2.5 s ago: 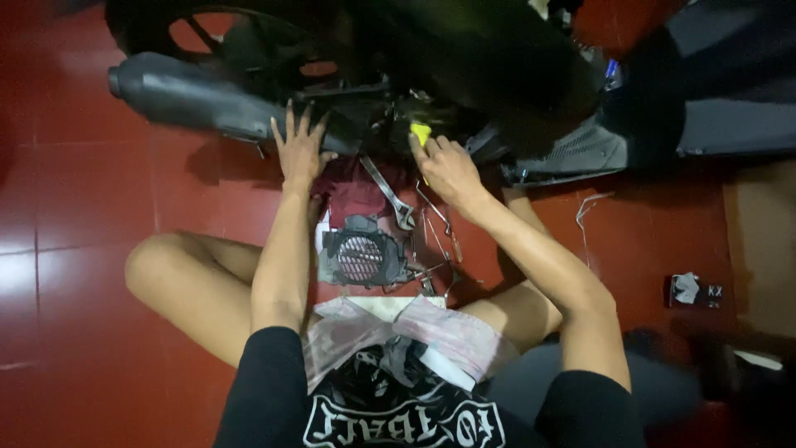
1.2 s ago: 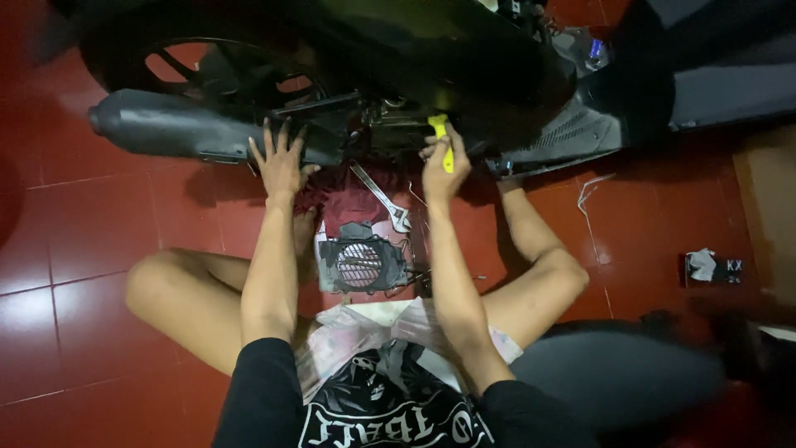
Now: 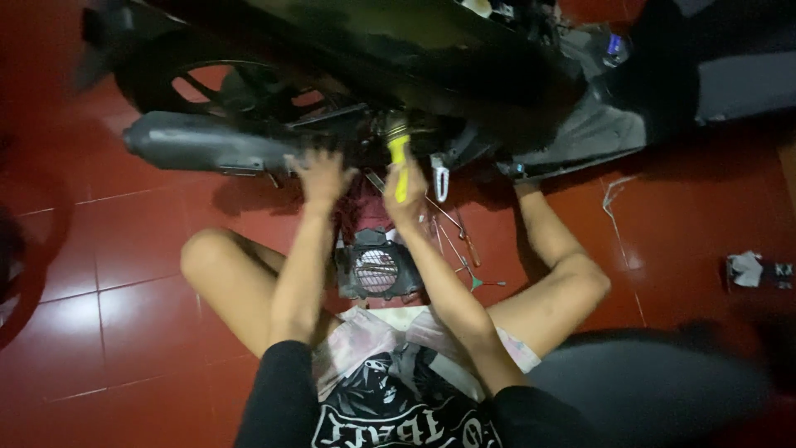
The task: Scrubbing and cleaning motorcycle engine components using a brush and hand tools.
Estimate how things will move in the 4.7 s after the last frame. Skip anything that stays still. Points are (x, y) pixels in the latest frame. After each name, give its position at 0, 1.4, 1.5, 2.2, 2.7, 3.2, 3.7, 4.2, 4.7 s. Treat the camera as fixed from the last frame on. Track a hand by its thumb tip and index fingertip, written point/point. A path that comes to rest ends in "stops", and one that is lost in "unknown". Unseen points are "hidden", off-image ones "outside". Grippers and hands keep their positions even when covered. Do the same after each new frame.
yellow-handled brush: (398, 151) (361, 150) (364, 151) (357, 146) (375, 137) (374, 127) (360, 160) (380, 175) (377, 167)
left hand: (353, 171)/(340, 156) (324, 169)/(325, 134) (326, 169)/(322, 134) (332, 171)/(315, 133) stops
right hand: (397, 164)/(395, 156) (358, 155)/(357, 140) (362, 159)/(361, 144) (358, 166)/(358, 159) (370, 150)/(371, 133) (371, 147)/(371, 130) (356, 173)/(358, 161) (379, 191)/(379, 178) (374, 184)/(376, 169)

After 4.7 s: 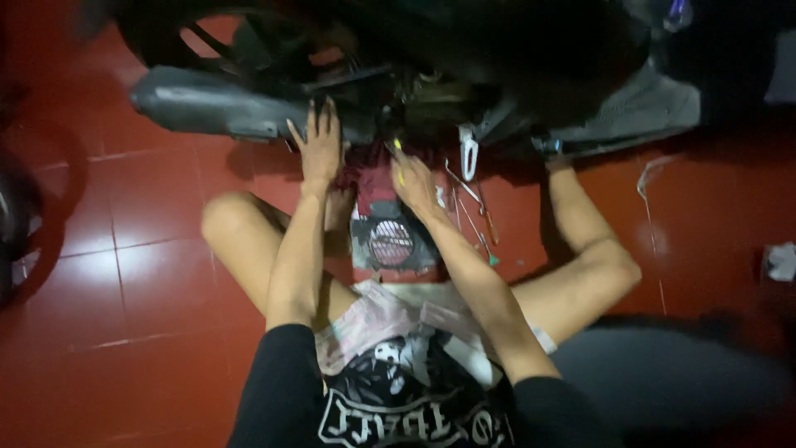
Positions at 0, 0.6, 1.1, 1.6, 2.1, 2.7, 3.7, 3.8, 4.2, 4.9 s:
yellow-handled brush: (397, 147) (386, 148) (382, 147) (407, 149) (414, 145) (406, 149) (405, 138) (410, 137) (411, 140) (412, 132)
right hand: (392, 165)/(395, 149) (382, 168)/(379, 153) (385, 173)/(384, 163) (406, 171)/(404, 159) (405, 162)/(410, 157) (396, 165)/(398, 157) (405, 149)/(406, 135) (411, 152)/(410, 136) (409, 153)/(410, 141) (412, 145)/(411, 129)

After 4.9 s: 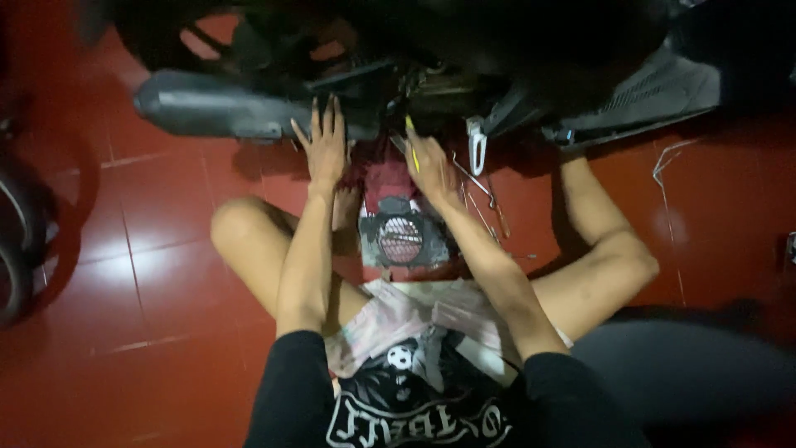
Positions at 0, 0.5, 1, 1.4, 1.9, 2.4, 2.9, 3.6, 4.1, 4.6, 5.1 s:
yellow-handled brush: (410, 132) (416, 130) (418, 120) (421, 133) (412, 111) (415, 125) (415, 132) (423, 154) (469, 130) (434, 140) (461, 160)
left hand: (350, 141)/(336, 100) (356, 130)/(340, 88) (359, 133)/(347, 91) (358, 126)/(347, 88) (358, 126)/(343, 86) (350, 123)/(342, 81) (359, 134)/(347, 93) (355, 128)/(341, 88) (350, 116)/(337, 82) (352, 116)/(344, 89) (362, 129)/(348, 101)
right hand: (412, 144)/(410, 129) (416, 139)/(414, 130) (419, 145)/(416, 122) (420, 152)/(424, 130) (410, 134)/(409, 110) (416, 145)/(413, 127) (415, 151)/(411, 133) (425, 167)/(424, 156) (461, 143)/(474, 127) (432, 166)/(432, 155) (443, 179)/(450, 164)

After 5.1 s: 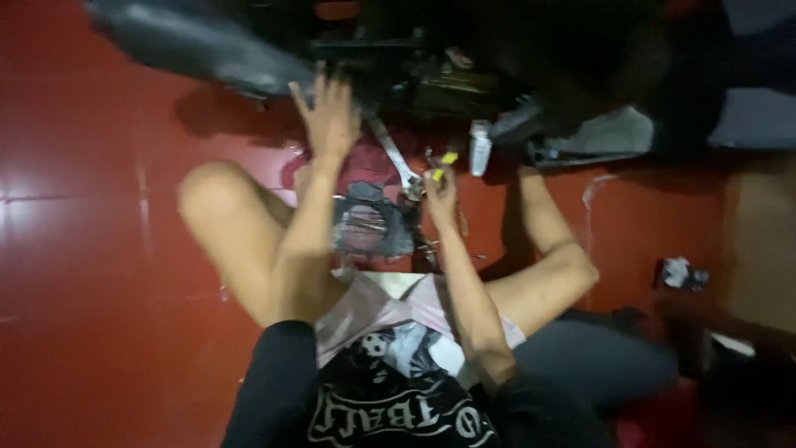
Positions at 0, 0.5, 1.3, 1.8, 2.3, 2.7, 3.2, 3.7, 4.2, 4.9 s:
yellow-handled brush: (446, 161) (402, 136) (449, 145) (422, 139) (443, 137) (440, 136) (441, 134) (439, 133) (444, 134) (432, 134)
left hand: (356, 110)/(347, 76) (358, 122)/(350, 77) (349, 113)/(349, 71) (345, 115)/(348, 74) stops
right hand: (426, 176)/(434, 162) (402, 157)/(408, 141) (447, 157)/(429, 172) (419, 152)/(423, 147) (442, 151)/(441, 151) (441, 151)/(442, 138) (441, 149)/(442, 136) (441, 147)/(442, 135) (444, 148)/(448, 143) (437, 150)/(434, 138)

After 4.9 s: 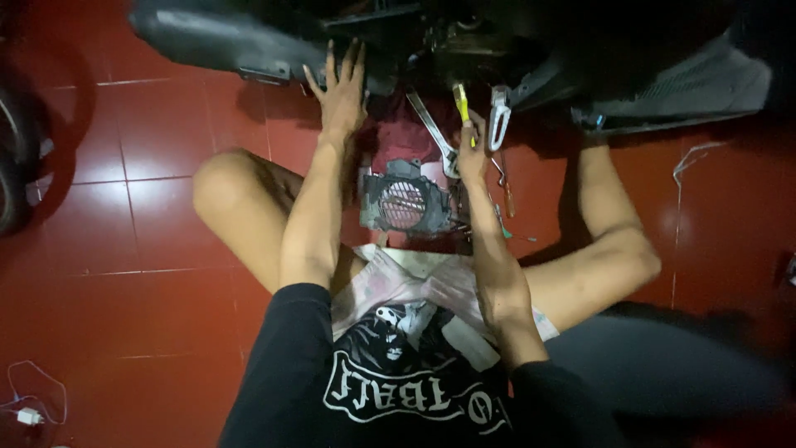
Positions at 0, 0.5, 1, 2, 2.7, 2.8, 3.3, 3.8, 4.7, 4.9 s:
yellow-handled brush: (463, 107) (468, 111) (487, 117) (479, 117) (454, 119) (493, 121) (450, 116) (463, 115) (491, 131) (459, 117)
left hand: (364, 92)/(362, 45) (359, 94)/(359, 46) (368, 101)/(367, 57) (392, 106)/(393, 77) (408, 83)/(407, 87) (405, 84)/(407, 90) (408, 89)/(401, 89) (409, 94)/(402, 94) (412, 97)/(407, 95) (412, 112)/(408, 102)
right hand: (468, 125)/(467, 112) (471, 130)/(474, 118) (481, 132)/(484, 130) (474, 136)/(483, 123) (454, 135)/(458, 119) (491, 134)/(476, 144) (453, 134)/(457, 117) (455, 131)/(460, 123) (483, 141)/(495, 138) (460, 134)/(461, 123)

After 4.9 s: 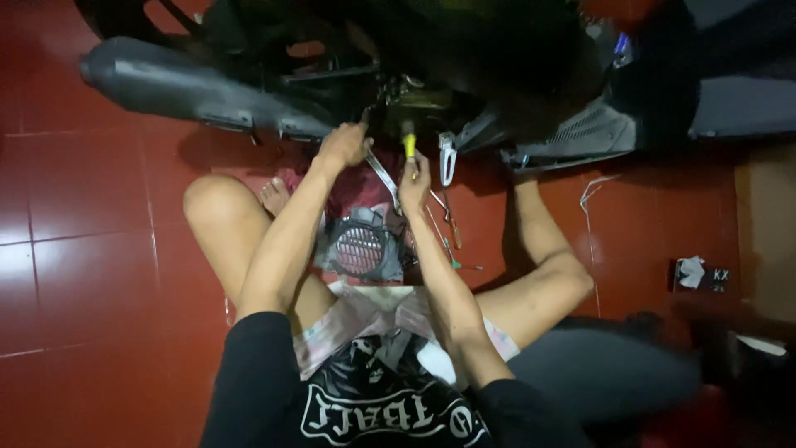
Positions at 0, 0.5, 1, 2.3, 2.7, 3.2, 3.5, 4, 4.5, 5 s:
yellow-handled brush: (409, 146) (429, 146) (423, 148) (417, 145) (430, 150) (412, 146) (430, 150) (396, 145) (389, 160) (362, 183)
left hand: (367, 142)/(362, 132) (362, 144)/(363, 131) (363, 149)/(363, 134) (362, 155)/(359, 126) (362, 156)/(359, 125) (361, 153)/(359, 123) (362, 153)/(359, 126) (360, 154)/(356, 131) (321, 133)/(317, 138) (329, 135)/(315, 141)
right hand: (410, 161)/(411, 151) (425, 161)/(430, 150) (420, 159)/(426, 151) (417, 162)/(420, 152) (427, 164)/(429, 158) (409, 161)/(415, 154) (426, 163)/(419, 164) (397, 158)/(401, 155) (405, 176)/(397, 179) (370, 186)/(372, 179)

